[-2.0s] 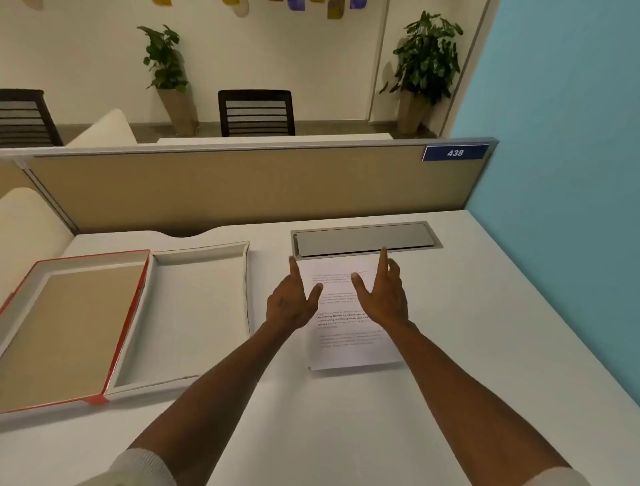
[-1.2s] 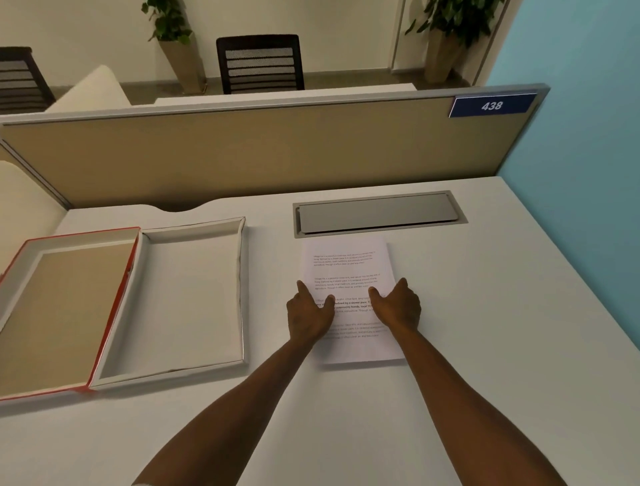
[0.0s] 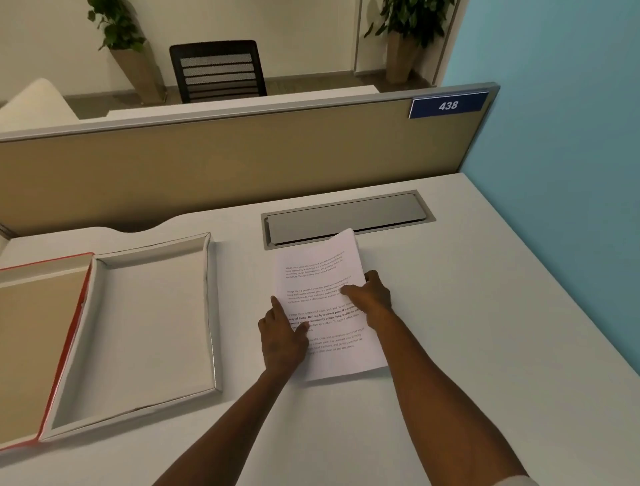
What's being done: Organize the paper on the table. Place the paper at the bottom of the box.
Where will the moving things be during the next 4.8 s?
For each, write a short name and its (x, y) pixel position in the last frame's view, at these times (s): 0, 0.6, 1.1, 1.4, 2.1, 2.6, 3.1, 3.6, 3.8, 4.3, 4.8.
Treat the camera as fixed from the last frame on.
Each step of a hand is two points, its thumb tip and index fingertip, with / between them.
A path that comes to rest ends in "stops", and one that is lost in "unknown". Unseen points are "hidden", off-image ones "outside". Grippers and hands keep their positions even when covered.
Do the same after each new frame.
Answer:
stack of printed white paper: (327, 306) (326, 306) (318, 290) (312, 280) (319, 298) (306, 305) (126, 334) (38, 336) (22, 334) (2, 346) outside
left hand: (308, 322)/(274, 299) (303, 309)/(266, 295) (280, 269)/(280, 262) (279, 278)/(274, 260) (288, 303)/(274, 278) (279, 310)/(272, 285) (146, 285)/(126, 276) (94, 311)/(85, 306) (99, 312)/(91, 309) (123, 329)/(92, 303) (125, 335)/(103, 313)
right hand: (341, 288)/(361, 280) (346, 285)/(352, 271) (350, 276)/(356, 261) (348, 278)/(359, 256) (358, 294)/(368, 273) (350, 300)/(356, 283) (236, 275)/(241, 259) (165, 296)/(179, 290) (158, 298)/(175, 297) (163, 317)/(190, 284) (144, 337)/(170, 305)

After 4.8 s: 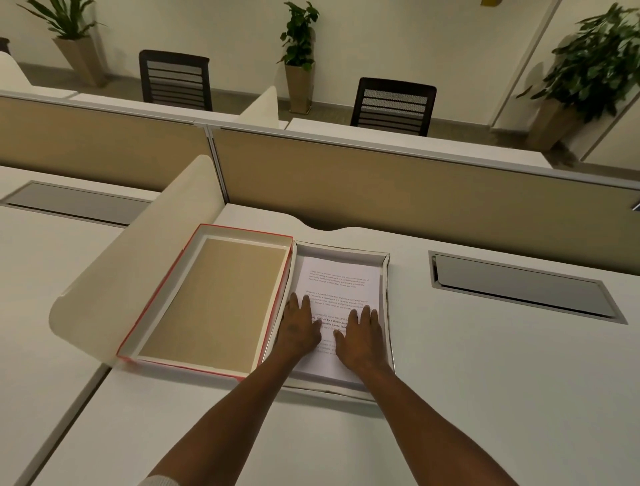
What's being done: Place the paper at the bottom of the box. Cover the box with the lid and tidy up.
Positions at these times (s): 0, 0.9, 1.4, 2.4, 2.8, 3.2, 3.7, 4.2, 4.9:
stack of printed white paper: (334, 315) (294, 338) (294, 338) (294, 338) (294, 338) hidden hidden hidden hidden
red-orange box lid with gold border: (215, 299) (215, 299) (222, 301) (257, 286) (283, 284) (309, 297) (331, 304) (337, 316) (337, 314)
left hand: (320, 319)/(304, 293) (227, 312)/(210, 296) (178, 312)/(153, 292) (262, 283)/(241, 248) (227, 266)/(234, 258) (252, 298)/(260, 320) (266, 297)/(270, 292) (281, 313)/(274, 293) (288, 307)/(276, 291)
right hand: (336, 328)/(356, 308) (275, 335)/(285, 306) (254, 355)/(264, 323) (260, 230)/(264, 233) (295, 242)/(291, 238) (356, 267)/(355, 261) (390, 302)/(382, 301) (394, 325)/(393, 312) (388, 322)/(396, 309)

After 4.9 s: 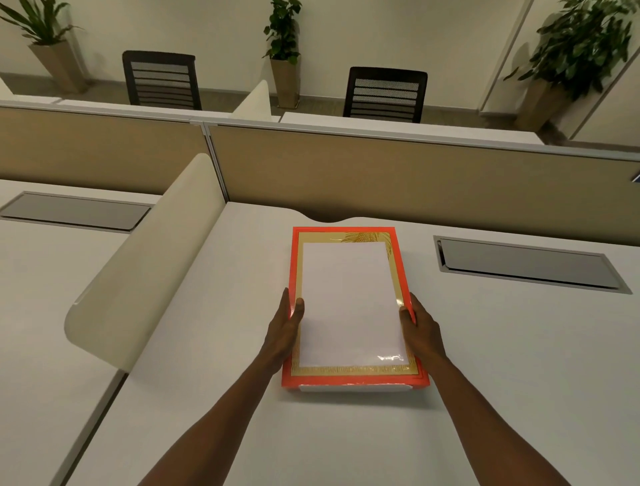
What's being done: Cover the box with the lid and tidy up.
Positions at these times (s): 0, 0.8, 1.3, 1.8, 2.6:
left hand: (305, 299)/(289, 284) (305, 239)/(298, 237) (306, 237)/(303, 226) (317, 256)/(303, 239) (298, 323)/(288, 300)
right hand: (404, 307)/(409, 294) (398, 323)/(413, 306) (395, 329)/(411, 307) (376, 303)/(396, 282) (381, 344)/(401, 315)

